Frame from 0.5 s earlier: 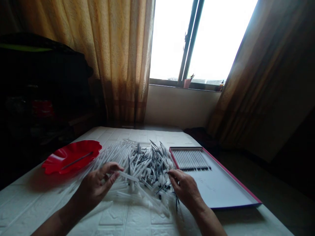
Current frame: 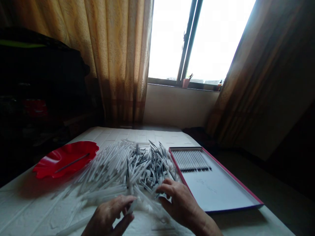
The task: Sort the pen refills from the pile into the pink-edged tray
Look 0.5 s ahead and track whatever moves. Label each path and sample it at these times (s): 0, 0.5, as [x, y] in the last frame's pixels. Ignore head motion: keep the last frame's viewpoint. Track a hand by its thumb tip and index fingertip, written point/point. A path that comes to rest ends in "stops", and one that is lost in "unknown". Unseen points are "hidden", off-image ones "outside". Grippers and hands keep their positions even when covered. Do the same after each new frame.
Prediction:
right hand: [163, 198]/[156, 196] [157, 192]/[154, 196]

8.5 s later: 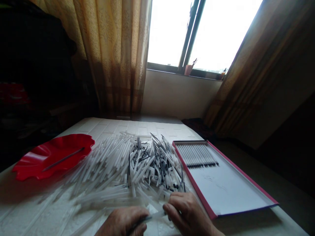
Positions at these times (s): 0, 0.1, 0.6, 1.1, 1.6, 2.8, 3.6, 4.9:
translucent pen refill with dark tip: [152, 217] [152, 216] [151, 212] [152, 216] [151, 212] [152, 213] [150, 212] [150, 211]
right hand: [163, 202]/[172, 225] [163, 202]/[173, 225] [168, 206]/[166, 210] [163, 203]/[172, 222] [165, 206]/[163, 209] [164, 204]/[166, 214] [164, 205]/[163, 209] [163, 206]/[161, 209]

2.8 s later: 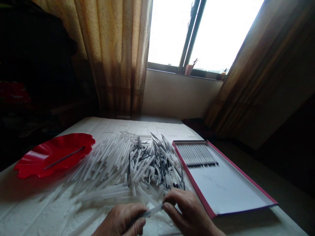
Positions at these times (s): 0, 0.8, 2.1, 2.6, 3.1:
left hand: [144, 219]/[150, 223] [145, 218]/[146, 227] [145, 216]/[147, 227] [147, 219]/[149, 226] [145, 210]/[137, 232]
right hand: [164, 203]/[166, 213] [164, 203]/[163, 207] [163, 204]/[161, 207] [164, 205]/[162, 208] [170, 195]/[165, 194]

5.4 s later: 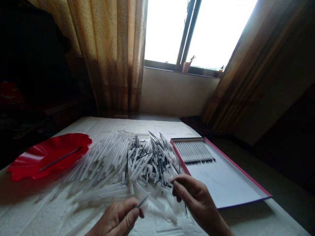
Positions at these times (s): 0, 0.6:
right hand: [172, 184]/[169, 188] [164, 190]/[157, 190]

